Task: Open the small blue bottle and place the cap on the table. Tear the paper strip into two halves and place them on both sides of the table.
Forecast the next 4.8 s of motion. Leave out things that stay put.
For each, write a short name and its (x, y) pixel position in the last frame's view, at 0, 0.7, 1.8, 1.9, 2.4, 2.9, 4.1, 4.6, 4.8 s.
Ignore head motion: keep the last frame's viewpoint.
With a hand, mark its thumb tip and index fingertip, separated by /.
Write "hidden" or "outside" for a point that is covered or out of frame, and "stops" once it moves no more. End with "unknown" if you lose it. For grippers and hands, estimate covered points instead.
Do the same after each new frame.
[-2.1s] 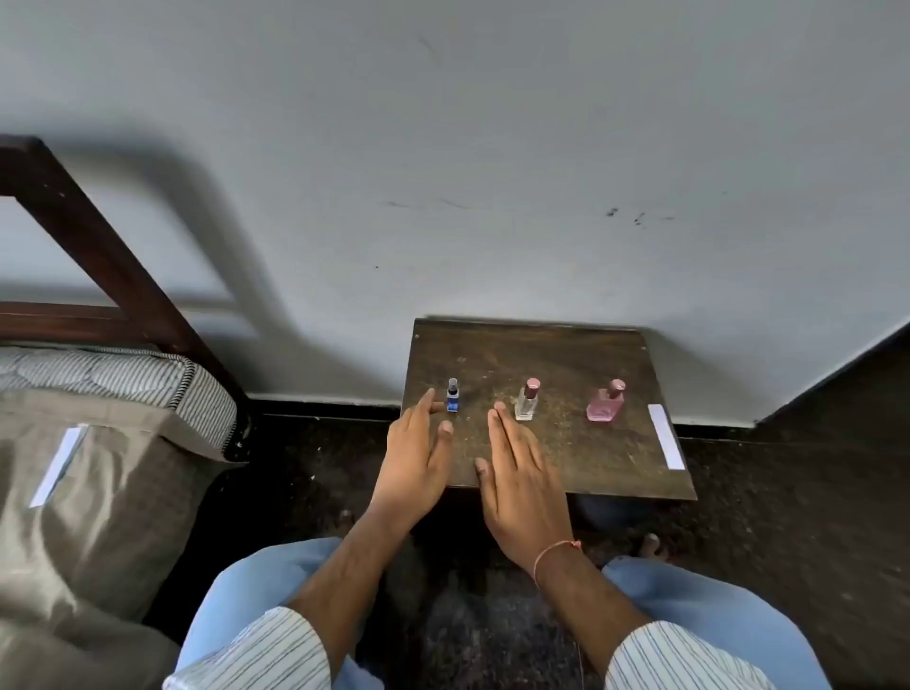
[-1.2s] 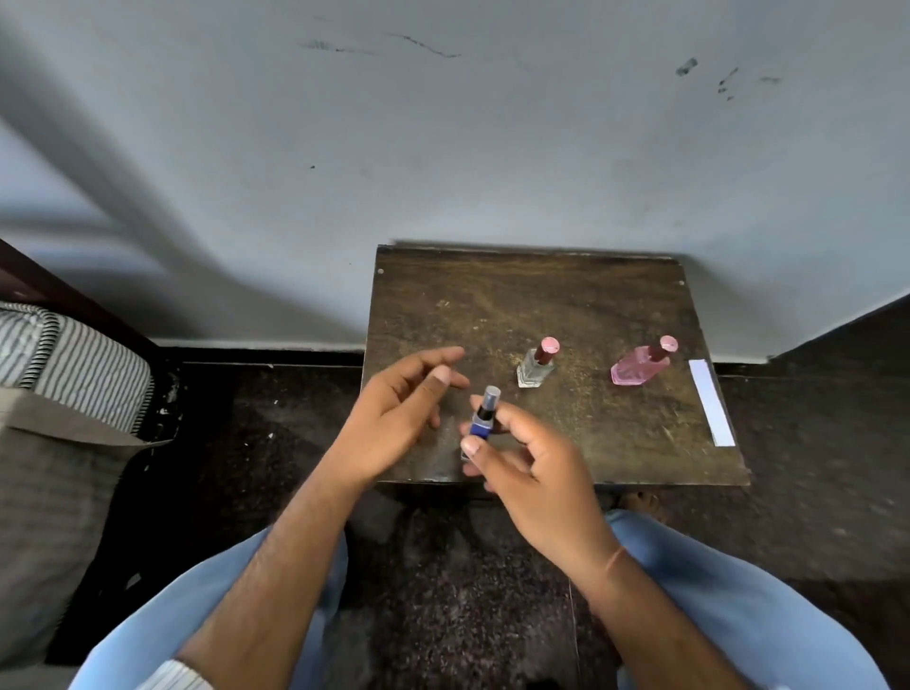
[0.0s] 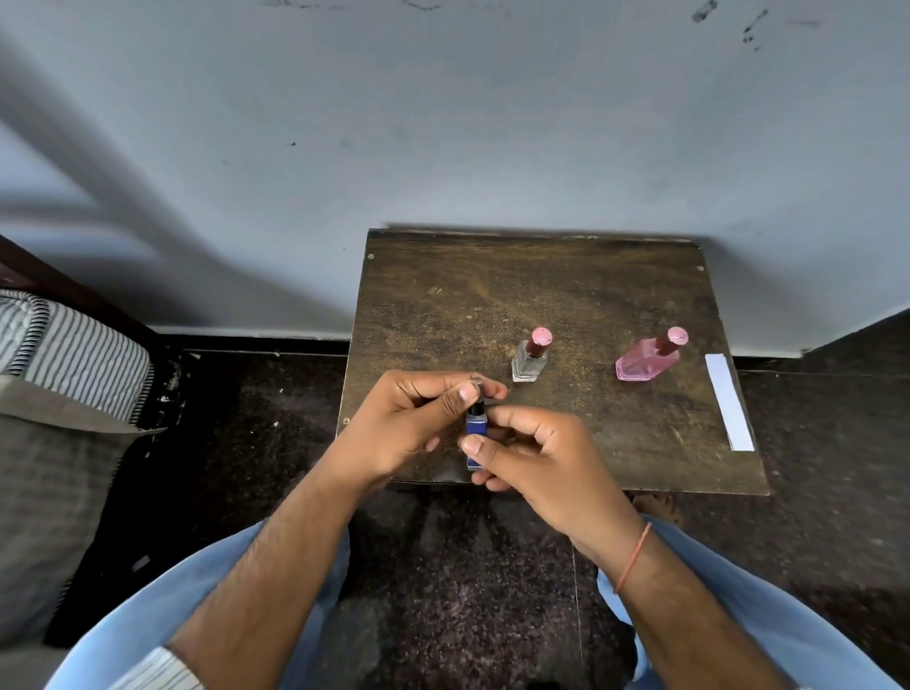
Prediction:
small blue spray bottle: (476, 428) (474, 455) (500, 427) stops
small clear cap: (476, 387) (459, 364) (449, 326) stops
stack of white paper strips: (729, 403) (729, 403) (729, 403) (729, 403) (729, 403) (729, 403) (706, 324) (515, 378) (506, 378)
left hand: (465, 389)/(491, 391) (451, 369)/(482, 375) (448, 328)/(451, 316) (448, 331)/(452, 317) (449, 343)/(442, 298) (595, 500)/(594, 477) (559, 416)/(568, 403) (499, 407)/(519, 400) (485, 399)/(508, 388)
right hand: (475, 445)/(470, 419) (472, 469)/(461, 451) (495, 445)/(492, 416) (495, 446)/(492, 416) (500, 452)/(497, 399) (629, 444)/(634, 423) (710, 380)/(715, 344) (546, 428)/(553, 407) (533, 422)/(538, 405)

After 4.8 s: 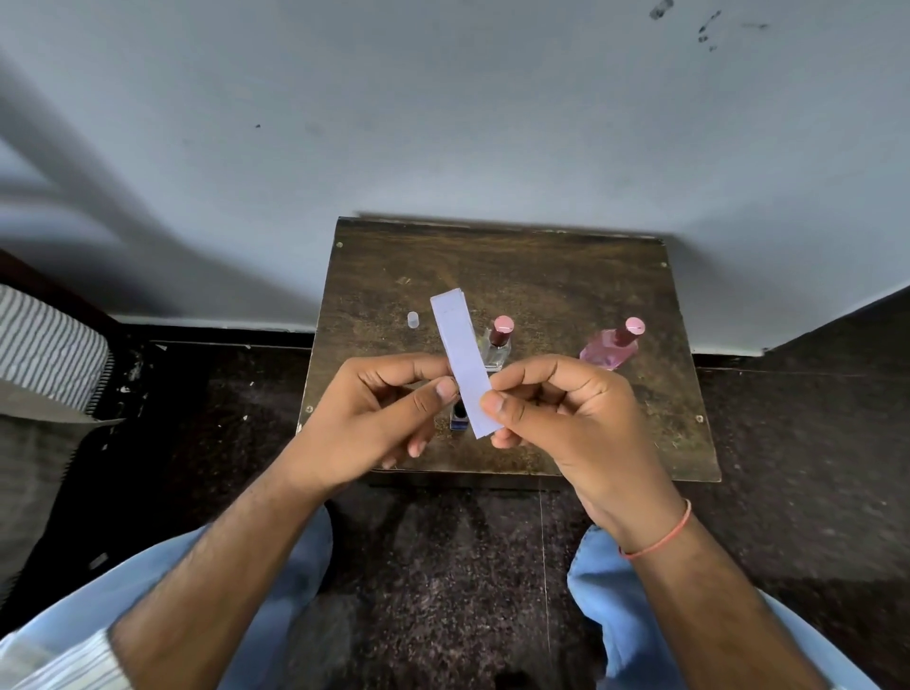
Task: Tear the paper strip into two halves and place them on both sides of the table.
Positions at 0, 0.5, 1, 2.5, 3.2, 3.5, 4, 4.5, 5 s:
stack of white paper strips: (465, 363) (445, 360) (438, 350) (399, 372) (444, 434) (446, 431) (351, 313) (393, 350) (398, 385)
single white paper strip: hidden hidden hidden hidden hidden hidden (445, 459) (464, 434) (433, 410)
left hand: (444, 383)/(468, 374) (440, 372)/(462, 384) (436, 365)/(465, 368) (401, 341)/(431, 315) (423, 382)/(467, 353) (416, 385)/(463, 352) (363, 320)/(394, 309) (457, 372)/(453, 379) (419, 323)/(417, 356)
right hand: (489, 406)/(494, 388) (457, 411)/(459, 403) (469, 392)/(476, 357) (428, 432)/(424, 425) (432, 396)/(431, 402) (430, 401)/(426, 410) (425, 424)/(417, 427) (456, 393)/(454, 387) (446, 400)/(457, 360)

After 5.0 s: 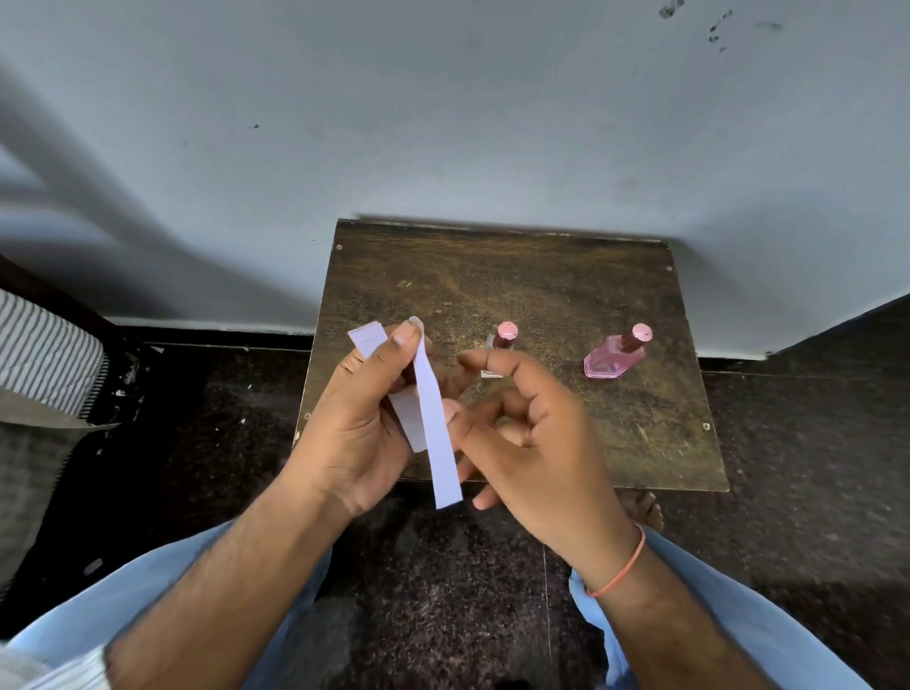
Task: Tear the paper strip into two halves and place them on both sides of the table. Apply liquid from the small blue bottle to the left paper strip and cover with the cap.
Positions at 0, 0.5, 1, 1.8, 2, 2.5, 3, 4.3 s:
small blue spray bottle: hidden hidden (463, 422) (463, 422) (463, 422) (475, 408) (494, 412) (486, 405)
stack of white paper strips: (400, 403) (418, 387) (654, 321) (689, 395) (658, 387) stops
single white paper strip: (435, 421) (451, 435) (410, 382) (401, 412) (407, 418) (420, 429) (443, 430) (436, 411)
left hand: (421, 330)/(418, 365) (415, 330)/(435, 356) (386, 316)/(399, 341) (408, 357)/(407, 364) (413, 362)/(406, 375) (424, 378)/(421, 390) (438, 374)/(447, 394) (432, 376)/(437, 388)
right hand: (448, 410)/(459, 368) (419, 427)/(444, 434) (632, 365)/(631, 373) (688, 395)/(703, 425) (604, 391)/(616, 395) (464, 416)/(467, 407) (441, 406)/(450, 420) (485, 366)/(451, 386)

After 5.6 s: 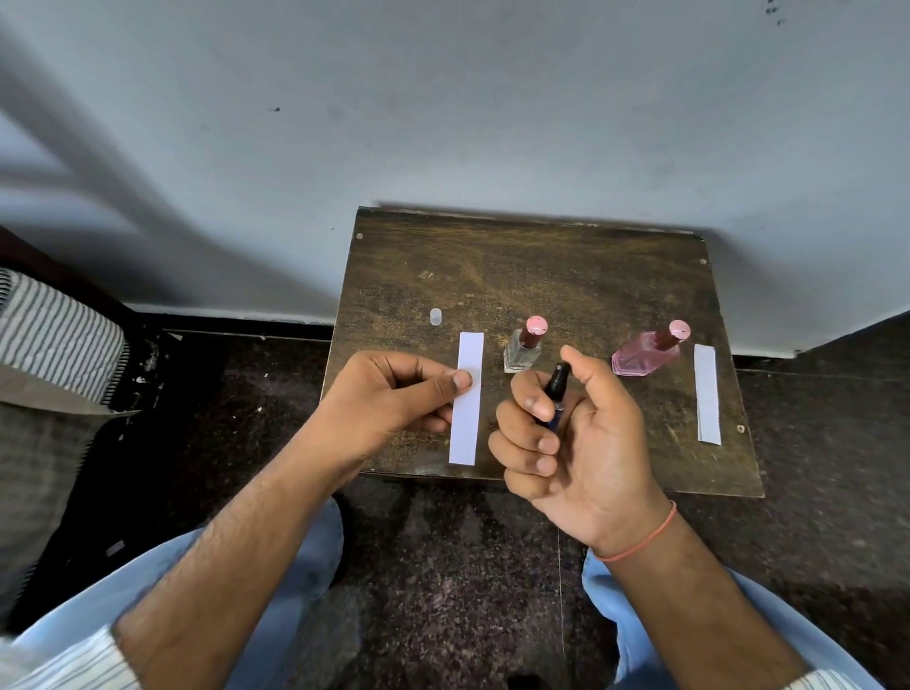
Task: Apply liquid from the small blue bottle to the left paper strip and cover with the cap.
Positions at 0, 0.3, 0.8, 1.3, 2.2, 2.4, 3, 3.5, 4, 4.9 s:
small blue spray bottle: (552, 401) (518, 400) (534, 404) (550, 408) hidden hidden hidden (526, 410) (498, 407) (479, 397)
single white paper strip: (466, 398) (475, 410) (483, 426) (478, 419) (477, 415) (475, 415) (475, 413) (452, 392) (437, 394) (431, 400)
left hand: (464, 382)/(468, 392) (472, 393)/(472, 402) (482, 409)/(483, 411) (478, 400)/(477, 401) (475, 395)/(474, 396) (476, 397)/(475, 399) (471, 401)/(471, 401) (450, 376)/(451, 383) (433, 374)/(434, 380) (398, 376)/(395, 374)
right hand: (560, 349)/(550, 415) (525, 366)/(519, 433) (527, 377)/(523, 377) (525, 378)/(527, 368) (528, 379)/(527, 373) (531, 382)/(523, 370) (532, 376)/(514, 373) (466, 404)/(473, 413) (449, 405)/(452, 420) (436, 405)/(446, 421)

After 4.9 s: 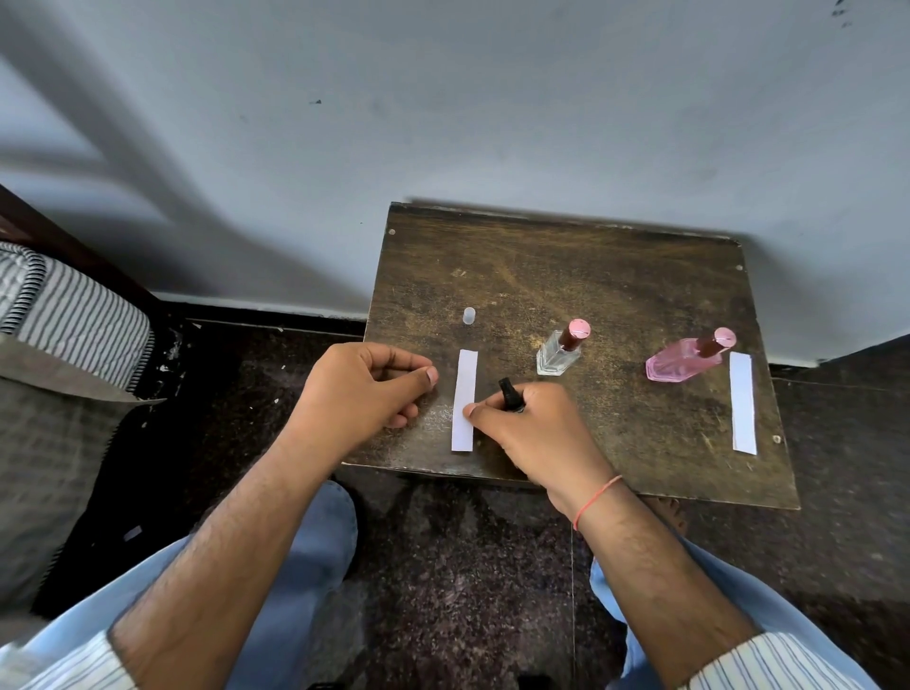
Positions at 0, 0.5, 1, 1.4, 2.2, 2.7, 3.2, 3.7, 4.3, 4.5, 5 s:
small blue spray bottle: (513, 398) (504, 402) (504, 401) (514, 411) (529, 432) (525, 390) (519, 391) (520, 397) (480, 399) (492, 371) (477, 347)
small clear cap: (469, 316) (469, 316) (469, 316) (469, 316) (471, 310) (458, 357) (477, 362) (477, 376) (471, 384) (510, 359) (495, 333)
left hand: (433, 375)/(430, 372) (431, 370)/(429, 370) (431, 367)/(430, 371) (434, 343)/(426, 329) (477, 309)/(472, 298) (459, 360)/(462, 350) (470, 371)/(474, 356) (465, 386)/(474, 368) (441, 360)/(457, 351) (429, 402)/(446, 352) (449, 421)/(459, 375)
right hand: (469, 405)/(479, 421) (470, 410)/(488, 436) (468, 407)/(489, 435) (462, 417)/(497, 430) (515, 444)/(514, 408) (506, 409)/(520, 378) (503, 406)/(514, 376) (507, 410)/(515, 377) (474, 410)/(478, 391) (494, 378)/(499, 360) (492, 347)/(487, 345)

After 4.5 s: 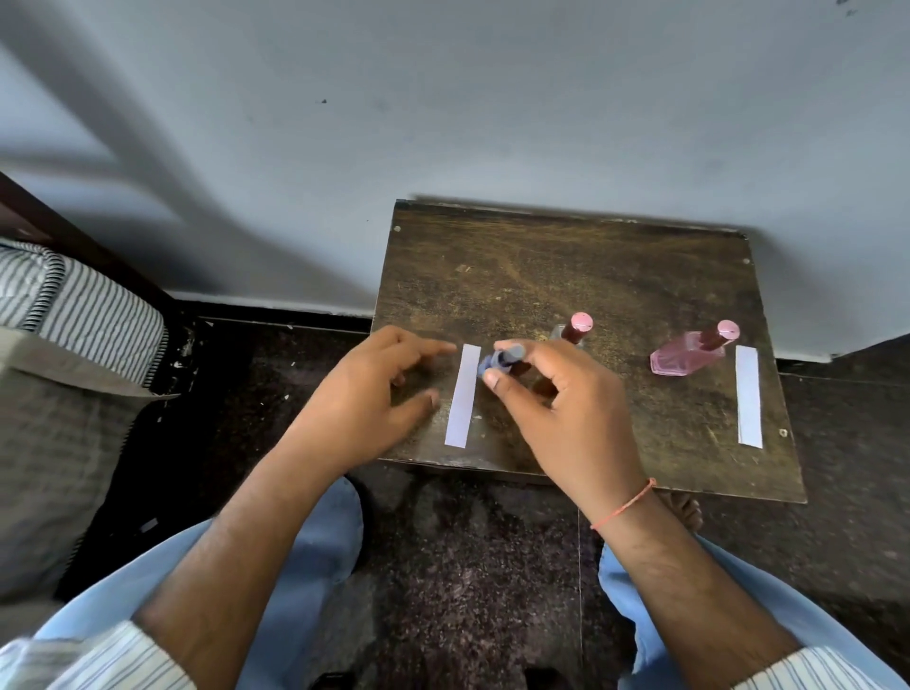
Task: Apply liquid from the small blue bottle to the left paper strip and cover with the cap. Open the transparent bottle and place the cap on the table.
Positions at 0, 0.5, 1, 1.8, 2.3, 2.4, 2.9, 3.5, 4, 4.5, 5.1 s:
small blue spray bottle: (496, 364) (482, 341) (471, 346) stops
small clear cap: (513, 353) (498, 327) (478, 328) stops
transparent glass bottle: (564, 336) (564, 336) (564, 336) (564, 336) (564, 336) (564, 336) (564, 336) (564, 336) (595, 389) (588, 397) (582, 398)
pink bottle cap: (579, 326) (579, 326) (579, 326) (579, 326) (579, 326) (579, 326) (579, 326) (579, 326) (617, 366) (648, 337) (592, 270)
left hand: (435, 395)/(451, 346) (454, 415)/(464, 369) (456, 415)/(462, 368) (452, 404)/(453, 370) (541, 398)/(527, 412) (561, 402)/(547, 416) (609, 419)/(590, 431) (583, 380)/(554, 312) (581, 403)/(594, 362) (580, 408)/(587, 372) (577, 414)/(579, 381)
right hand: (498, 372)/(503, 353) (496, 340)/(491, 339) (481, 344)/(481, 345) (481, 356)/(487, 321) (544, 396)/(570, 425) (569, 396)/(599, 437) (701, 407)/(713, 423) (627, 402)/(627, 397) (615, 386)/(622, 343) (632, 356)/(626, 329) (588, 278)/(577, 253)

